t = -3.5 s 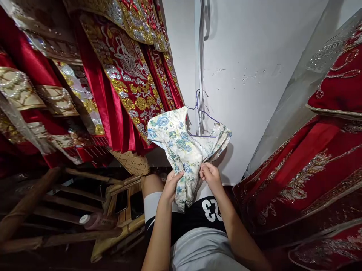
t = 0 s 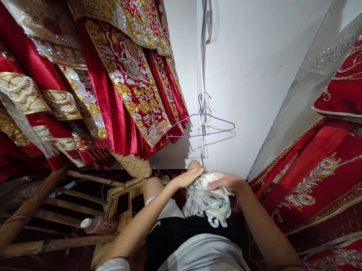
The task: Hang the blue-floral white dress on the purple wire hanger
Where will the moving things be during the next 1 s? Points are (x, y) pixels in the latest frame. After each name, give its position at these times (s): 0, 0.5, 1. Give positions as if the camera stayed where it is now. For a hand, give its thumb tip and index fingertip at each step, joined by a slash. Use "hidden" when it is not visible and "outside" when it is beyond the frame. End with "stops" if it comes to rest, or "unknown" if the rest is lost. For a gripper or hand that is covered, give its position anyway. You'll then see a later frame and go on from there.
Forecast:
blue-floral white dress: (207, 197) (193, 160) (201, 156)
left hand: (206, 170)/(205, 184) (165, 148)/(165, 150) (174, 130)/(176, 132)
right hand: (207, 189)/(203, 186) (214, 136)/(210, 131) (220, 138)/(221, 141)

